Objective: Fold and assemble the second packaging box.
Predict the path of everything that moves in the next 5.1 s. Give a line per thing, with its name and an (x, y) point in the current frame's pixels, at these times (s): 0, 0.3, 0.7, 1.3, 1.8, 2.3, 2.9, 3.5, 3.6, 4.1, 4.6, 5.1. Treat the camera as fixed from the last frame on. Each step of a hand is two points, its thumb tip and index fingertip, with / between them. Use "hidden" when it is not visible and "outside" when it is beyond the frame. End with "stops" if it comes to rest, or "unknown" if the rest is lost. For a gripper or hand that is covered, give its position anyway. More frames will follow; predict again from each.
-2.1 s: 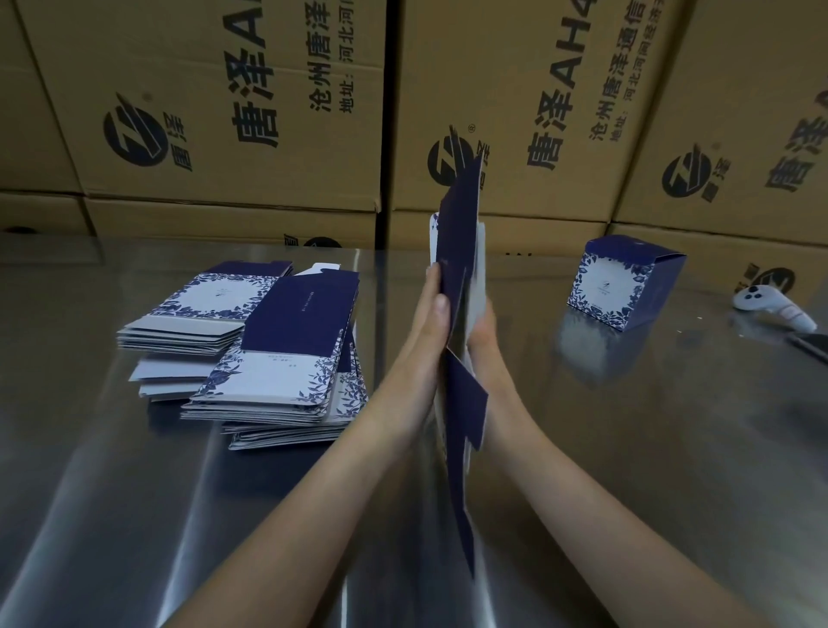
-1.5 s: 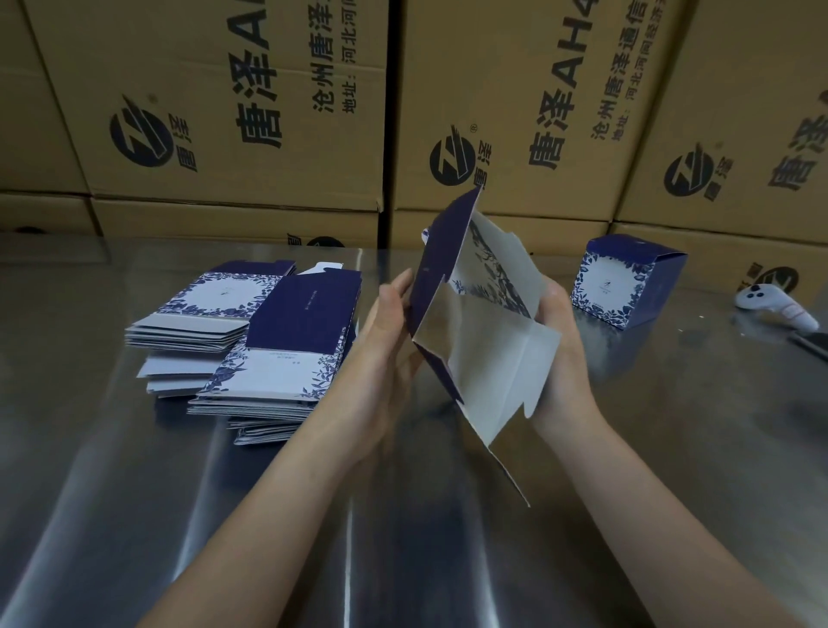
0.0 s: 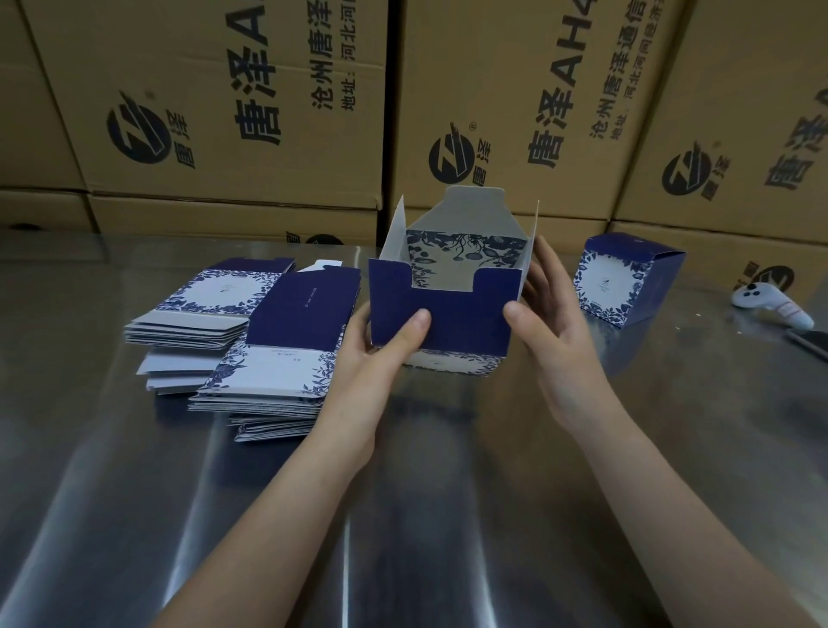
navy and white floral packaging box: (453, 291) (461, 296) (461, 299) (446, 309) (451, 319) (452, 316) (456, 316) (445, 326) (446, 327) (453, 332) stops
left hand: (426, 320)/(406, 290) (450, 334)/(367, 239) (419, 323)/(405, 239) (411, 319)/(365, 263) (413, 326)/(381, 277) (416, 325)/(372, 257) (414, 323)/(391, 251) (407, 318)/(404, 270) (411, 321)/(402, 268) (422, 325)/(388, 254) (409, 322)/(399, 266) (437, 336)/(390, 257)
right hand: (501, 303)/(528, 238) (507, 307)/(546, 228) (510, 313)/(526, 253) (501, 320)/(535, 263) (495, 319)/(547, 253) (480, 327)/(510, 253) (492, 254)/(465, 224) (499, 283)/(461, 219) (484, 291)/(460, 220) (471, 307)/(503, 217) (472, 320)/(468, 285) (457, 337)/(510, 240)

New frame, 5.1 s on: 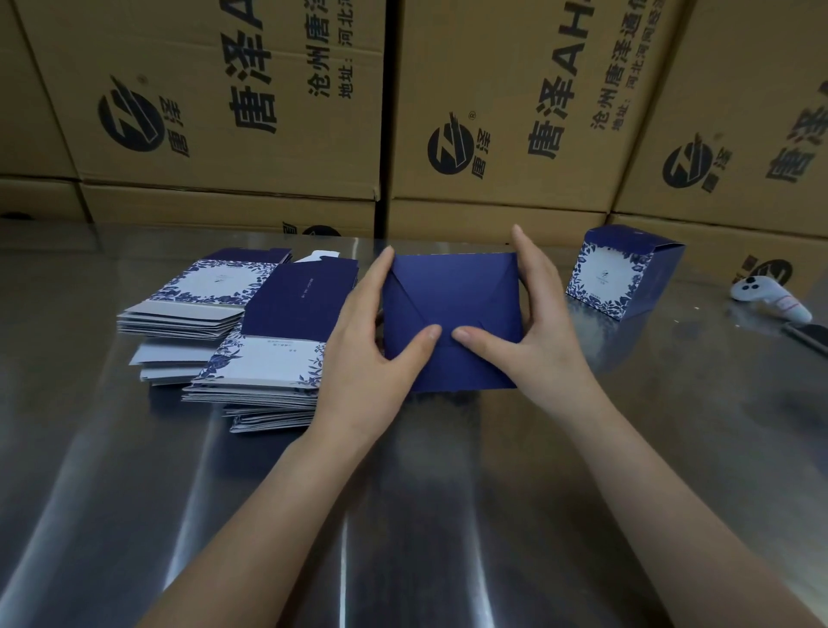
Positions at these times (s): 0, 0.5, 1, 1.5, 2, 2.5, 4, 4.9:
navy and white floral packaging box: (452, 322) (446, 329) (442, 337) (442, 338) (442, 332) (443, 307) (461, 299) (451, 296)
left hand: (434, 326)/(388, 246) (433, 329)/(378, 251) (429, 336)/(379, 262) (426, 339)/(382, 270) (420, 320)/(380, 261) (391, 298)/(392, 297) (412, 299)/(412, 279) (383, 313)/(398, 282)
right hand: (455, 328)/(509, 229) (446, 334)/(492, 256) (439, 338)/(491, 271) (438, 340)/(491, 281) (449, 325)/(489, 272) (496, 293)/(495, 303) (515, 284)/(481, 280) (519, 296)/(482, 299)

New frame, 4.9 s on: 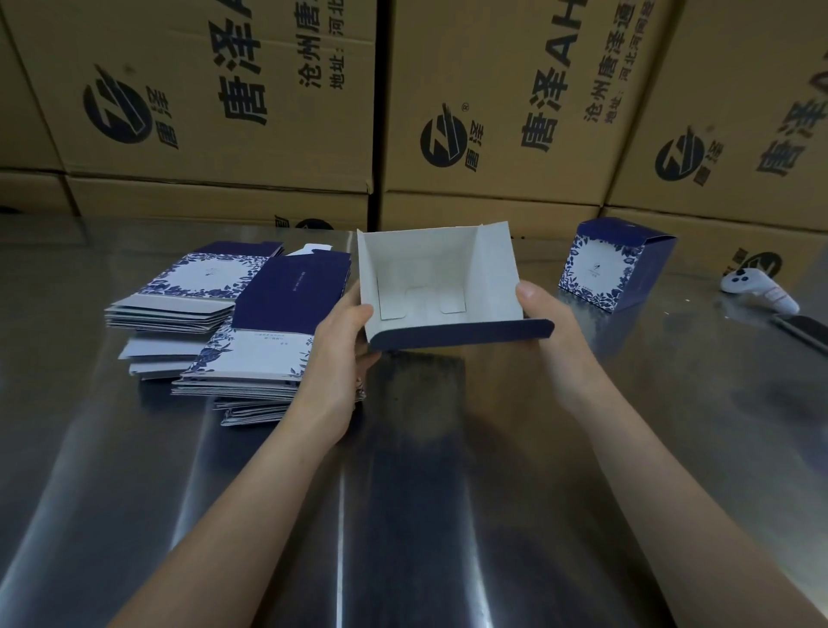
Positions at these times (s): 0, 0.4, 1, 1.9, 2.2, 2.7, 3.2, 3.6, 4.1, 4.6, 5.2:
navy and white floral packaging box: (442, 287) (435, 296) (451, 316) (444, 312) (442, 286) (471, 314) (440, 365) (454, 367) (458, 366) (445, 354) (442, 351)
left hand: (374, 305)/(389, 274) (425, 321)/(379, 268) (431, 324)/(385, 258) (415, 310)/(379, 267) (425, 294)/(372, 253) (411, 283)/(433, 274) (430, 332)/(425, 264) (447, 348)/(443, 316) (460, 346)/(409, 247) (426, 341)/(422, 298) (432, 346)/(424, 299)
right hand: (510, 287)/(474, 291) (475, 307)/(485, 268) (494, 327)/(494, 267) (535, 272)/(490, 279) (521, 286)/(521, 229) (520, 263)/(527, 241) (500, 294)/(492, 273) (493, 300)/(495, 261) (520, 297)/(477, 288) (503, 293)/(475, 288) (473, 340)/(462, 304)

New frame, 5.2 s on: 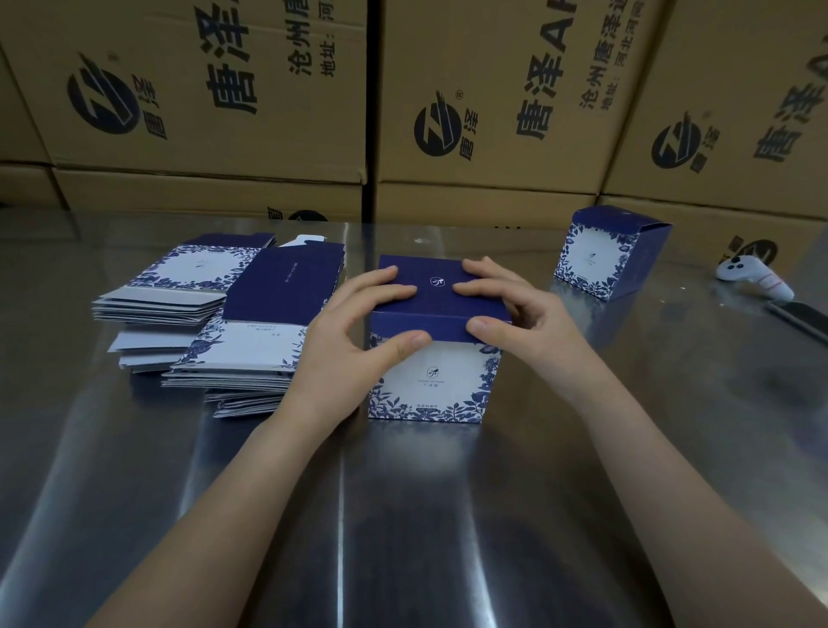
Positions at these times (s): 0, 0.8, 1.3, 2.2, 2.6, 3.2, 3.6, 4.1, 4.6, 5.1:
navy and white floral packaging box: (435, 339) (429, 336) (430, 336) (426, 335) (426, 334) (423, 329) (423, 325) (599, 297) (666, 295) (640, 275)
left hand: (424, 334)/(415, 287) (423, 328)/(420, 297) (400, 319)/(420, 291) (423, 316)/(426, 304) (398, 312)/(413, 283) (399, 303)/(382, 281) (397, 309)/(389, 295) (460, 396)/(459, 400) (466, 402)/(454, 418) (465, 401)/(453, 417)
right hand: (465, 329)/(455, 292) (451, 325)/(451, 295) (472, 326)/(457, 290) (461, 319)/(455, 296) (460, 323)/(457, 296) (444, 342)/(448, 293) (443, 350)/(447, 285) (601, 305)/(636, 257) (666, 299)/(698, 261) (636, 276)/(670, 248)

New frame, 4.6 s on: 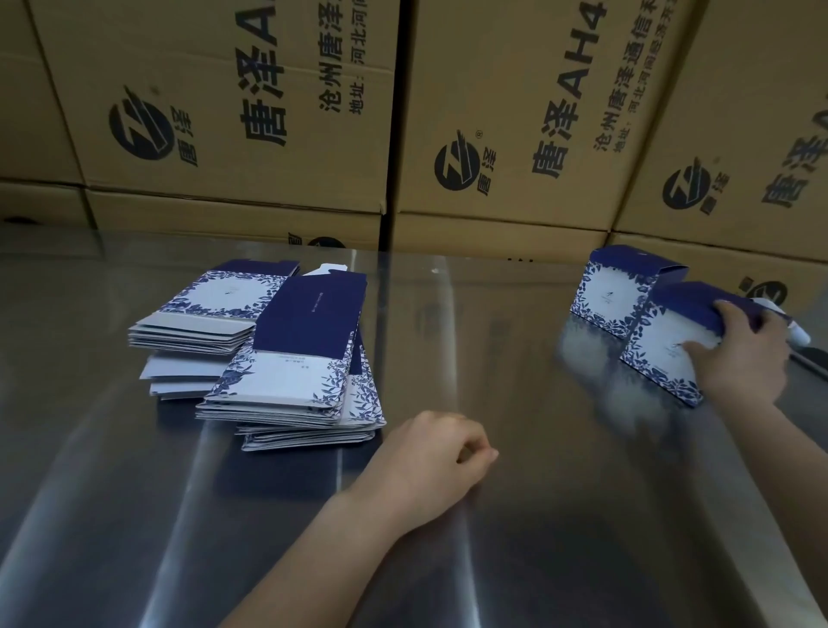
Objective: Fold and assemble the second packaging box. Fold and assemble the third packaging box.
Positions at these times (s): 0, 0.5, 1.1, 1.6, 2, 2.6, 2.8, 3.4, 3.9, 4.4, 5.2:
navy and white floral packaging box: (690, 339) (661, 318) (671, 312) stops
navy and white floral packaging box: (270, 313) (270, 313) (270, 313) (272, 315) (277, 314) (319, 311) (345, 311) (439, 285) (434, 273) (450, 263) (426, 288)
left hand: (496, 445)/(483, 460) (495, 443)/(481, 458) (490, 439)/(477, 452) (455, 442)/(451, 445) (457, 444)/(453, 448) (471, 442)/(461, 458) (471, 428)/(458, 450) (409, 344)/(417, 345) (370, 300)/(313, 279) (374, 302)/(334, 264) (378, 290)/(437, 277)
right hand: (688, 342)/(719, 307) (656, 318)/(689, 292) (459, 323)/(442, 296) (319, 339)/(349, 303) (337, 348)/(353, 342) (390, 342)/(387, 330) (416, 339)/(410, 329) (508, 325)/(503, 302) (560, 334)/(544, 288) (543, 326)/(549, 256) (481, 330)/(472, 284)

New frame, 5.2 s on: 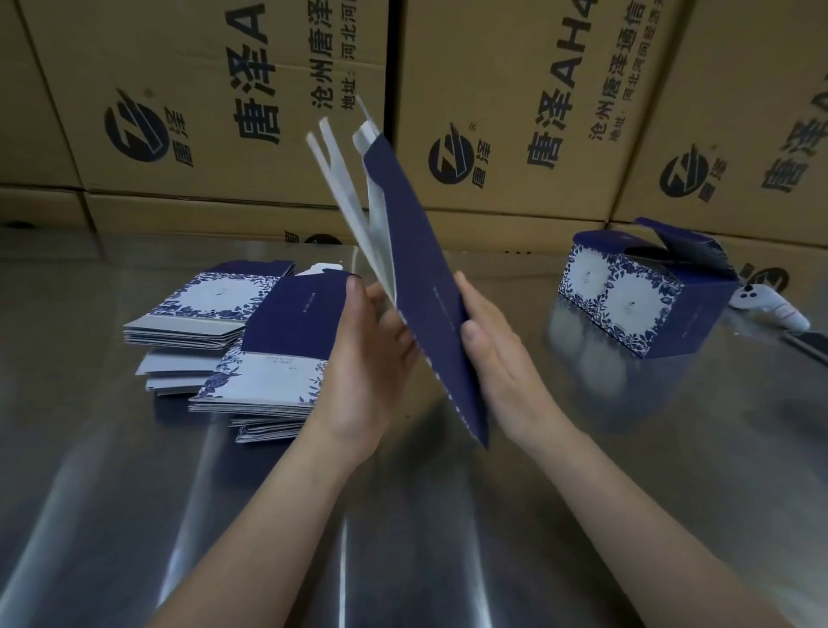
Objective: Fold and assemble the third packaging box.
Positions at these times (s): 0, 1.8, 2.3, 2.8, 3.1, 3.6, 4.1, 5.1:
navy and white floral packaging box: (411, 278) (424, 275) (442, 276) (447, 283) (456, 290) (461, 299) (462, 299) (455, 310)
left hand: (363, 281)/(422, 267) (382, 295)/(396, 269) (421, 308)/(396, 278) (415, 316)/(395, 281) (393, 285)/(394, 268) (412, 293)/(372, 219) (427, 321)/(408, 235) (418, 321)/(378, 234)
right hand: (467, 319)/(459, 274) (486, 303)/(507, 250) (503, 271)/(496, 255) (521, 293)/(543, 231) (528, 294)/(560, 233) (541, 291)/(568, 214) (542, 298)/(550, 241) (515, 326)/(532, 233)

